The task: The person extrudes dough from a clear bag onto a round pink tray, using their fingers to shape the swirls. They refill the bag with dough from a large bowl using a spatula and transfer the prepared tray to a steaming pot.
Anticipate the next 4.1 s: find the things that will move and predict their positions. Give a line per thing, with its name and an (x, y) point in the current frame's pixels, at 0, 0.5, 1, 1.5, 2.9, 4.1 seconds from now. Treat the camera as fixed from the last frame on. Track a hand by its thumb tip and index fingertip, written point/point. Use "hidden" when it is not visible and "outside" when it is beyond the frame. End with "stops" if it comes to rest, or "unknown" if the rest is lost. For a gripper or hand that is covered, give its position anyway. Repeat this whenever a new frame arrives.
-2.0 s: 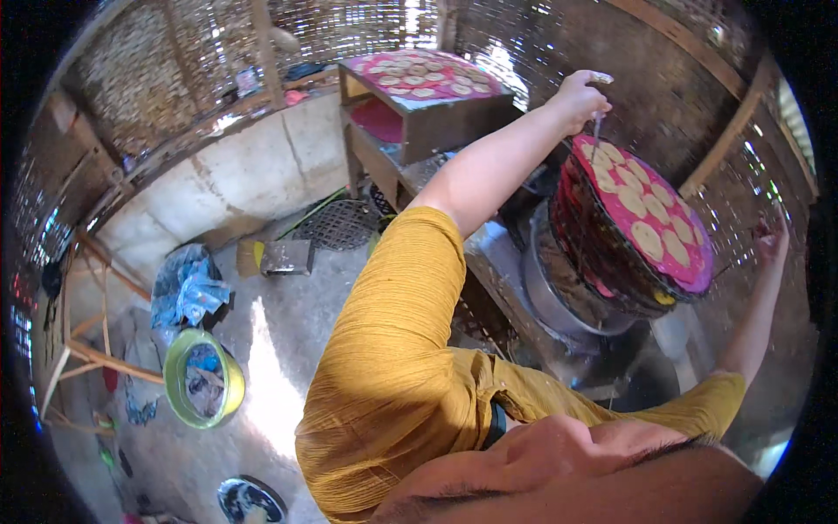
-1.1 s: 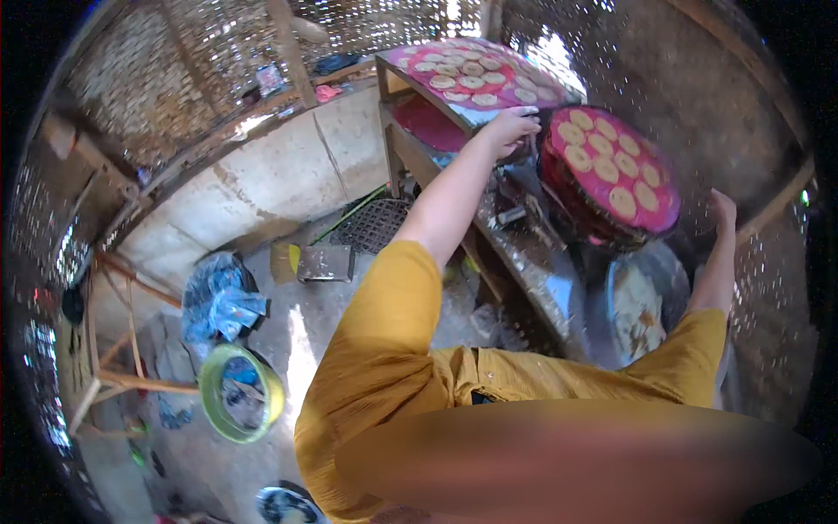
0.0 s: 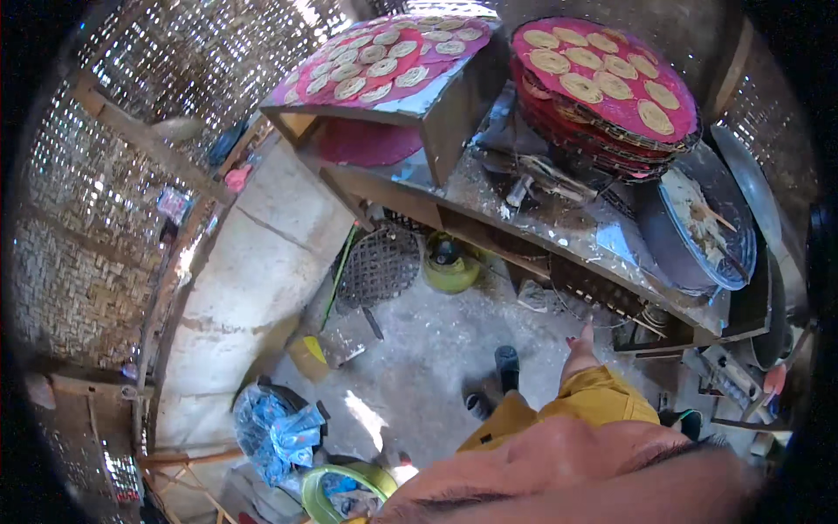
woven bamboo carrying tray: (600, 288) (607, 290) (680, 430) hidden (765, 119) hidden
pink mesh mat with dough swirls: (602, 79) (602, 79) (602, 79) (602, 79) (628, 94) hidden
left hand: (400, 453)/(397, 456) (397, 424)/(392, 423) (507, 296)/(503, 280) (671, 204)/(679, 182) (718, 164)/(739, 140) (760, 341)/(767, 329)
right hand: (593, 319)/(585, 329) (618, 315)/(616, 313) (688, 434)/(685, 431) unknown

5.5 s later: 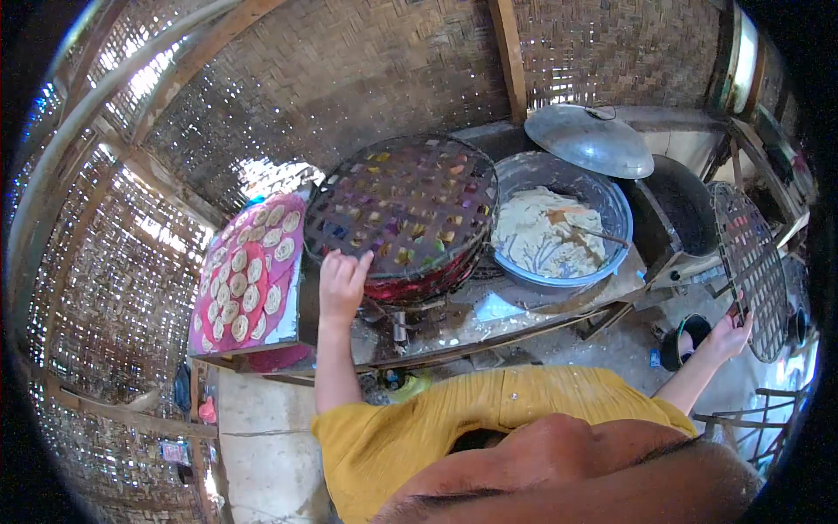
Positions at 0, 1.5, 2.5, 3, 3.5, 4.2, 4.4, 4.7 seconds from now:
woven bamboo carrying tray: (749, 269) hidden hidden (743, 258) (733, 229) (723, 206) (705, 195) (648, 183)
dark bamboo lattice rack: (401, 206) (484, 140) (484, 140) (484, 140) hidden hidden hidden hidden
small reddish-brown plastic cup: hidden (383, 113) (328, 201) (371, 221) (430, 249) (359, 322) (365, 328) (365, 328)
small yellow plastic cup: hidden (376, 167) (331, 213) (374, 226) (432, 245) hidden hidden hidden
small blue plastic cup: hidden (329, 233) (336, 226) (378, 236) (434, 250) hidden hidden hidden
left hand: (360, 271)/(368, 254) (393, 129)/(369, 121) (336, 199)/(310, 184) (328, 201)/(298, 180) (434, 263)/(420, 214) (369, 324)/(333, 310) (338, 288)/(317, 288) (456, 211)/(449, 197)

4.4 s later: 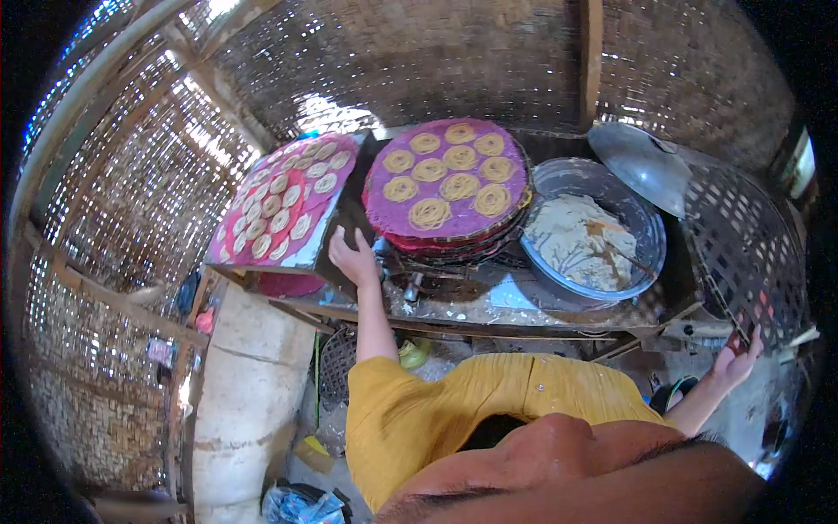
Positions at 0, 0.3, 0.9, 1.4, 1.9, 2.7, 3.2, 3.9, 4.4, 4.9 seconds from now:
woven bamboo carrying tray: (741, 255) (690, 223) (654, 231) (549, 201) (584, 242) hidden (722, 515) (745, 397) (733, 379) (722, 404)
purple mesh mat with dough swirls: (446, 177) (446, 177) (439, 175) (435, 172) (552, 204) hidden hidden hidden hidden hidden
dark bamboo lattice rack: hidden hidden hidden hidden (428, 176) hidden hidden (441, 159) (445, 87) (514, 118)
small pink plastic cup: hidden hidden hidden hidden hidden hidden hidden hidden (453, 118) (476, 135)
left hand: (366, 232)/(346, 227) (499, 189)/(496, 173) (513, 191)/(511, 177) (520, 154)/(513, 146) (386, 188)/(371, 176) (591, 193)/(581, 179) (583, 228)/(571, 208) (438, 212)/(441, 203) (427, 99)/(427, 92) (483, 134)/(465, 98)
right hand: (759, 330)/(759, 316) (738, 302)/(735, 289) (710, 297)/(704, 282) (606, 244)/(597, 235) (645, 325)/(641, 309) unknown

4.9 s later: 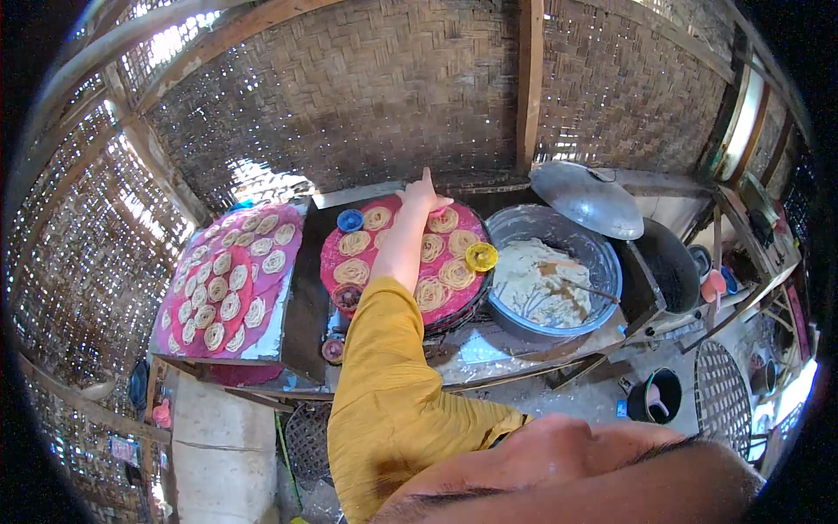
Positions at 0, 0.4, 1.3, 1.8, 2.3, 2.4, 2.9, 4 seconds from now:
woven bamboo carrying tray: (723, 400) (721, 380) (717, 358) (712, 344) (715, 302) (706, 288) (697, 290) (654, 292)
small pink plastic cup: (439, 207) (427, 200) (394, 179) (342, 198) (352, 284) (352, 289) (349, 360) (371, 352)
left hand: (448, 206)/(424, 166) (447, 194)/(435, 156) (393, 191)/(371, 157) (352, 209)/(331, 176) (361, 305)/(358, 255) (363, 307)/(358, 261) (363, 366)/(332, 349) (479, 264)/(474, 255)
right hand: (712, 453)/(711, 444) (715, 441)/(714, 431) (720, 411)/(720, 401) (719, 407)/(719, 398) (731, 356)/(727, 346) (729, 347)/(725, 337) (723, 331)/(719, 323) (698, 350)/(694, 341)

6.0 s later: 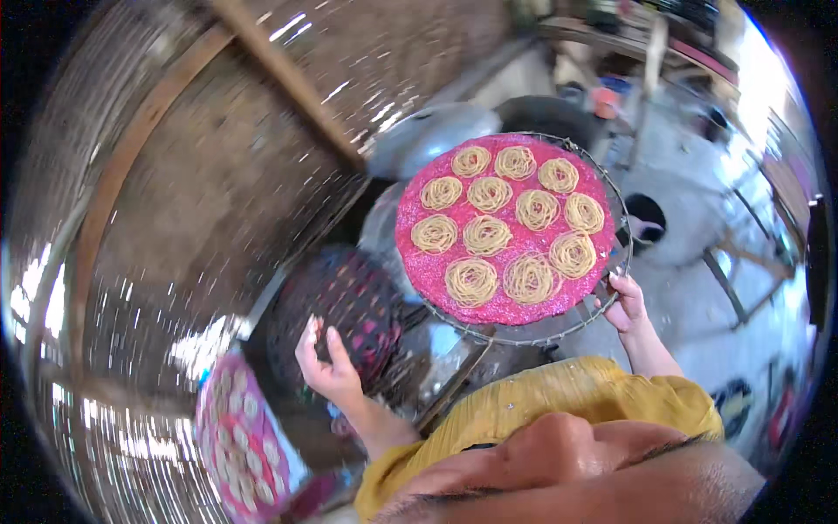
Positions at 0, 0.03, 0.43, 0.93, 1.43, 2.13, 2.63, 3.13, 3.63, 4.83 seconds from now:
woven bamboo carrying tray: (519, 240) (533, 233) (600, 217) (782, 197) (682, 193) (531, 173) (518, 179) (512, 191) (500, 184) (454, 169)
bright pink mesh mat with dough swirls: (504, 228) (520, 220) (570, 202) (779, 176) (776, 202) hidden hidden hidden hidden hidden
dark bamboo lattice rack: (333, 312) (333, 312) (333, 312) hidden hidden (263, 302) (270, 244) stops
small blue plastic cup: hidden hidden hidden hidden hidden hidden (286, 263) (290, 257) (249, 277) (282, 308)
small orange-red plastic cup: hidden hidden hidden hidden hidden hidden (259, 301) (259, 301) (253, 283) hidden
left hand: (329, 329)/(316, 323) (337, 321)/(325, 314) (324, 304)/(323, 299) (411, 217)/(407, 211) (331, 282)/(322, 282) (275, 319)/(271, 315) (256, 256)/(238, 249) (308, 257)/(291, 244) (268, 273)/(254, 272) (298, 305)/(283, 287)
right hand: (611, 275)/(613, 268) (622, 276)/(625, 269) (647, 302)/(653, 289) (773, 214)/(774, 210) (676, 223)/(678, 220) (556, 210)/(554, 201) (542, 219)/(541, 211) (548, 226)/(545, 220) (540, 214)/(537, 210) (498, 178)/(493, 176)

